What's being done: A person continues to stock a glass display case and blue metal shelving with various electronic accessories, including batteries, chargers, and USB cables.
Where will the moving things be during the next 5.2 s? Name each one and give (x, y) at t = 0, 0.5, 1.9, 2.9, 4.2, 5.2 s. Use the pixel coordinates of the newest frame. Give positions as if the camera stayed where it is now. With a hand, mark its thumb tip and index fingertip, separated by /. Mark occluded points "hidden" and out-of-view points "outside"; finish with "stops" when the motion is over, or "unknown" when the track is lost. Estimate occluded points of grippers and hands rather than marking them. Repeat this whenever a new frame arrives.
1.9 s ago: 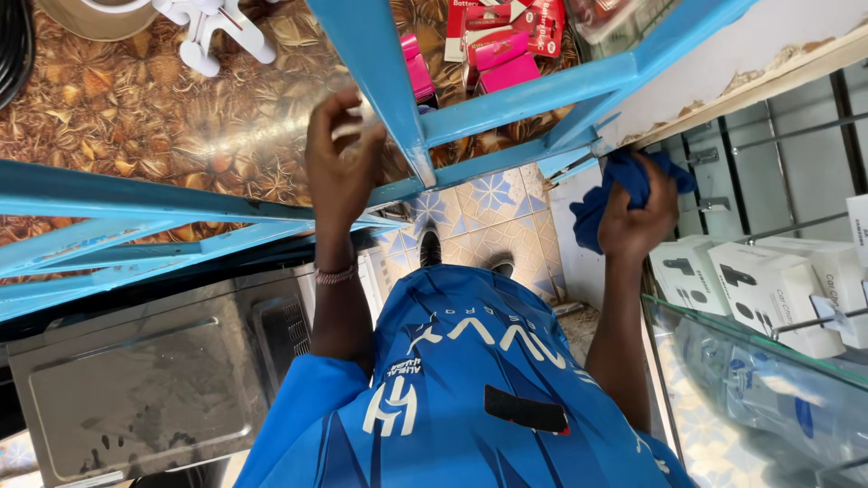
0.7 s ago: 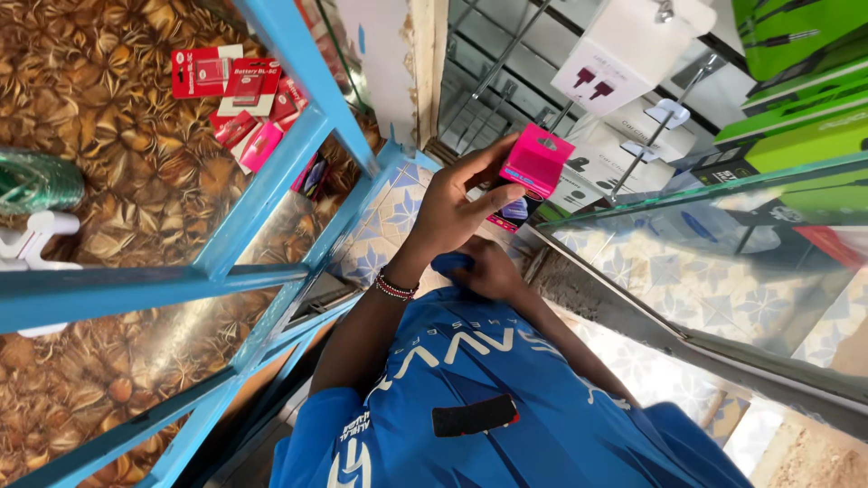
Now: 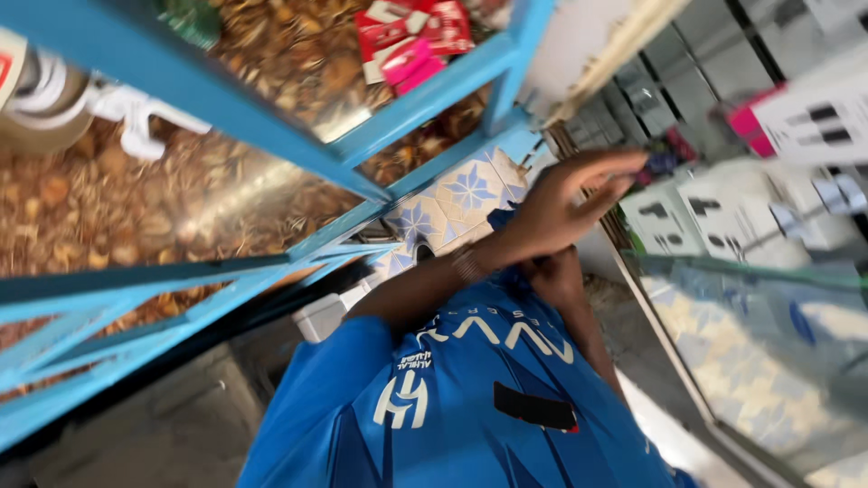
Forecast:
dark blue cloth: (505, 221) (507, 229) (528, 262) (511, 244) (498, 249) (526, 265)
pink accessory box: (414, 65) (414, 65) (680, 208) (720, 167) stops
small red box: (417, 41) (417, 41) (417, 41) (417, 41) (474, 130) (684, 203)
left hand: (626, 197)/(646, 165) (472, 110)/(367, 74) (692, 240)/(695, 193) (474, 98)/(366, 73) (467, 146)/(468, 132) (706, 165)/(693, 171)
right hand: (525, 265)/(531, 274) (511, 261)/(505, 230) (523, 279)/(527, 251) (512, 274)/(508, 239) (504, 273)/(493, 247) (519, 275)/(520, 258)

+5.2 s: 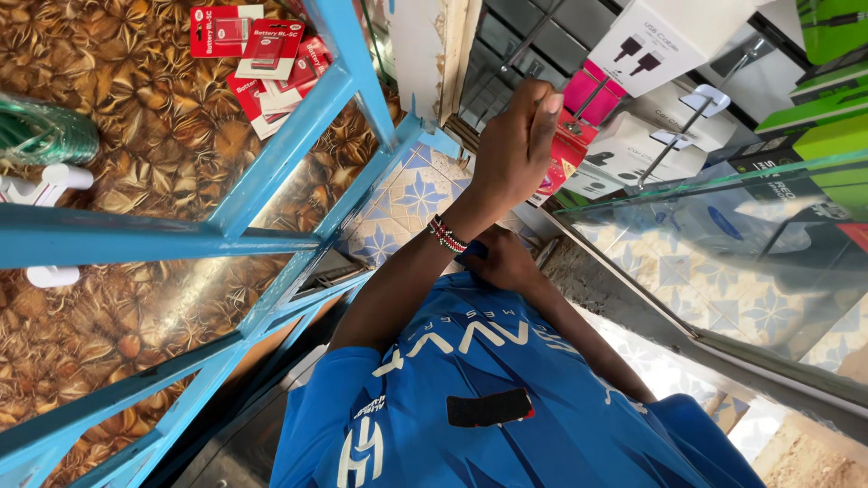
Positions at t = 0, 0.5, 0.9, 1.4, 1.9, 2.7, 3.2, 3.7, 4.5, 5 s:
dark blue cloth: (473, 252) (464, 252) (446, 239) (348, 253) (167, 236) (203, 259) stops
stack of red battery packs: (267, 57) (267, 57) (267, 57) (267, 57) (267, 57) (205, 61) (325, 61) (312, 73) (284, 90) (294, 96)
left hand: (555, 111)/(555, 118) (465, 165)/(473, 155) (348, 140)/(333, 139) (316, 318)/(288, 270) (162, 296)/(92, 296) (298, 264)/(302, 229) (295, 264)/(309, 241) (297, 267)/(311, 234) stops
right hand: (465, 265)/(460, 249) (457, 265)/(452, 250) (456, 266)/(430, 243) (361, 232)/(336, 196) (167, 105)/(184, 81) (207, 104)/(213, 45) (236, 68)/(245, 59) (225, 118)/(235, 31) (277, 118)/(291, 45) (287, 158)/(304, 86)

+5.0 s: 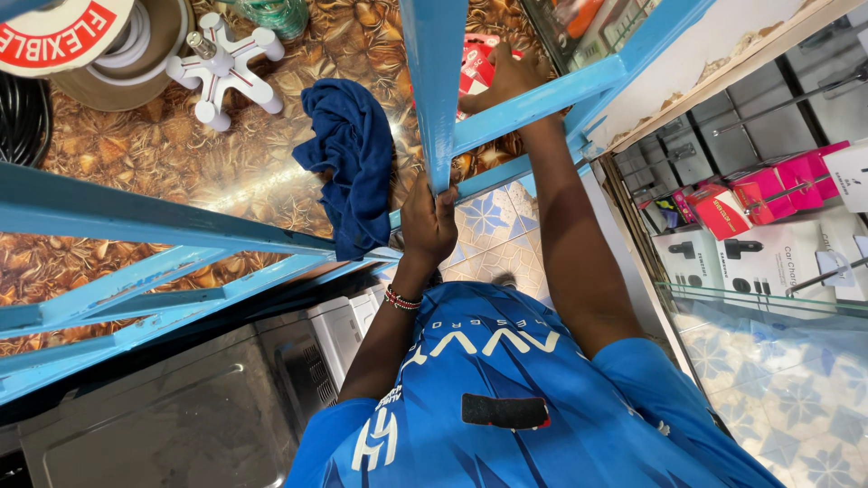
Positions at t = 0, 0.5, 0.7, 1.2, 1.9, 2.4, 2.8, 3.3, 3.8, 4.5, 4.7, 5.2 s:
stack of red battery packs: (480, 65) (475, 88) (503, 178) (512, 216) (510, 236) (520, 238) (547, 239) (531, 244) (551, 238) (572, 242) (572, 244) (578, 238)
left hand: (446, 200)/(456, 183) (441, 202)/(422, 178) (459, 239)/(466, 220) (507, 222)/(511, 217) (509, 229)/(519, 228) (505, 236)/(535, 240) (538, 254)/(552, 248) (522, 238)/(534, 226) (537, 237)/(546, 225) (555, 248)/(563, 241) (550, 237)/(561, 237) (546, 221)/(560, 236)
right hand: (455, 112)/(499, 60) (472, 113)/(489, 89) (503, 205)/(528, 164) (526, 245)/(567, 194) (508, 305)/(529, 191) (527, 275)/(525, 203) (558, 245)/(539, 255) (538, 306)/(533, 246) (544, 288)/(562, 199) (550, 312)/(582, 219) (543, 320)/(567, 228) (547, 291)/(615, 210)

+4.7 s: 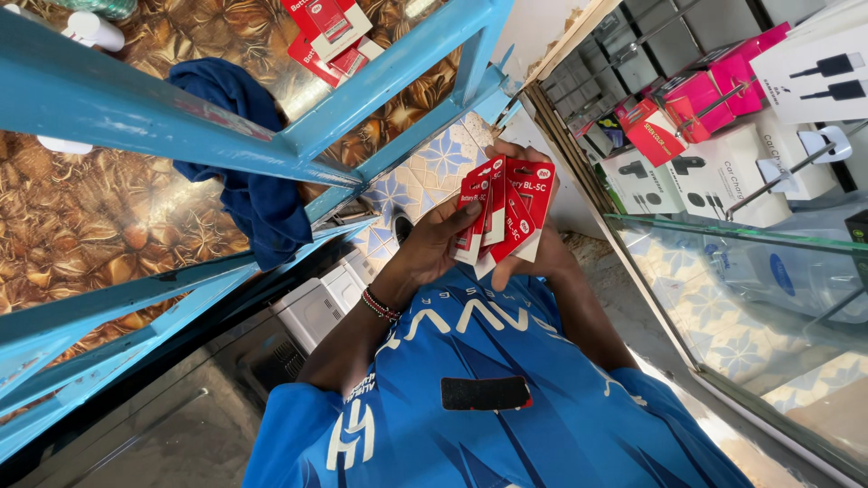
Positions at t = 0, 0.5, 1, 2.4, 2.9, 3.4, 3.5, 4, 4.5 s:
stack of red battery packs: (505, 210) (505, 210) (482, 216) (469, 189) (467, 184) (491, 175) (498, 185) (492, 223) (484, 219)
left hand: (476, 212)/(493, 204) (465, 199)/(487, 209) (467, 198)/(494, 215) (486, 232)/(463, 174) (500, 221)/(456, 166) (528, 218)/(479, 155) (528, 230)/(495, 169) (513, 245)/(519, 186) (502, 238)/(510, 219)
right hand: (490, 295)/(497, 193) (482, 272)/(535, 175) (464, 275)/(499, 199) (453, 288)/(497, 166) (463, 265)/(481, 189) (487, 270)/(507, 183) (475, 292)/(545, 161) (478, 272)/(497, 174) (462, 291)/(529, 170)

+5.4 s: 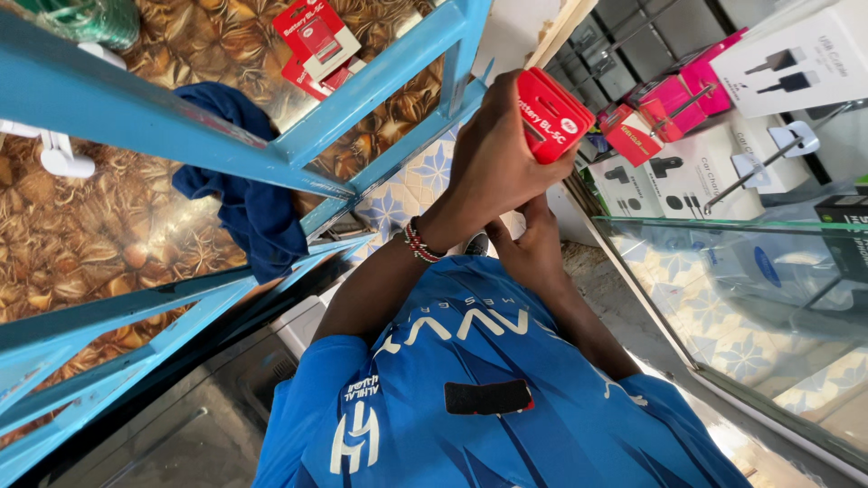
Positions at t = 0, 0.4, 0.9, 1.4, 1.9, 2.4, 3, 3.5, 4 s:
stack of red battery packs: (551, 115) (601, 84) (603, 73) (591, 82) (586, 87) (520, 126) (517, 142) (478, 143) (485, 144)
red battery pack: hidden hidden hidden hidden hidden hidden hidden (590, 99) (602, 75)
left hand: (579, 160)/(534, 85) (643, 127)/(588, 74) (652, 103)/(588, 69) (648, 88)/(598, 81) (622, 107)/(603, 77) (568, 150)/(510, 104) (541, 167)/(516, 131) (521, 164)/(497, 132) (533, 168)/(485, 123)
right hand: (488, 226)/(511, 190) (549, 195)/(603, 157) (596, 160)/(627, 129) (594, 158)/(589, 156) (604, 168)/(572, 172) (549, 180)/(530, 184) (533, 188)/(523, 193) (584, 158)/(561, 152) (523, 199)/(505, 183)

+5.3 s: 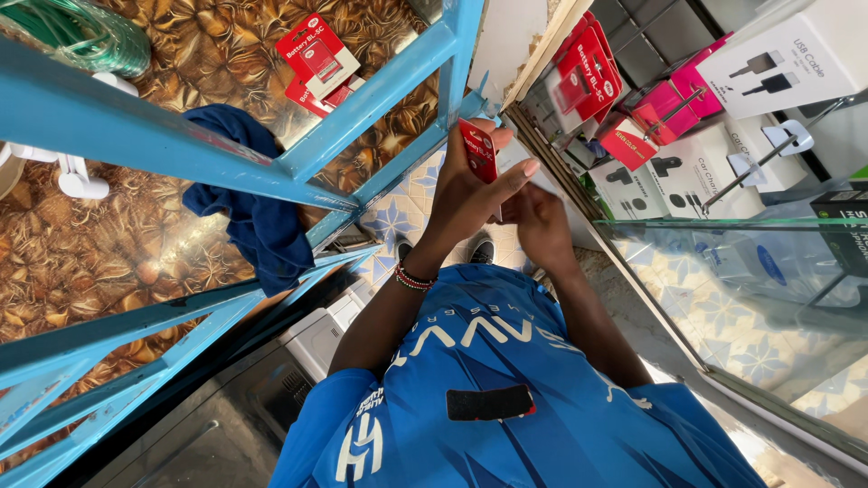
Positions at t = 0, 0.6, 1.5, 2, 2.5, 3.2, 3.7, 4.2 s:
stack of red battery packs: (479, 153) (582, 101) (586, 62) stops
small pile of red battery packs: (319, 64) (319, 64) (319, 64) (319, 64) (319, 64) (323, 95) (334, 69) hidden
left hand: (539, 179)/(493, 132) (533, 169)/(500, 122) (547, 159)/(535, 118) (526, 163)/(521, 138) (400, 113)/(329, 79) (384, 182)/(369, 141) (253, 281)/(268, 264) (278, 263)/(296, 251)
right hand: (517, 194)/(495, 206) (556, 150)/(538, 168) (535, 170)/(610, 132) (516, 166)/(586, 127) (513, 178)/(511, 165) (388, 155)/(392, 127) (316, 127)/(350, 40) (325, 98)/(337, 40)

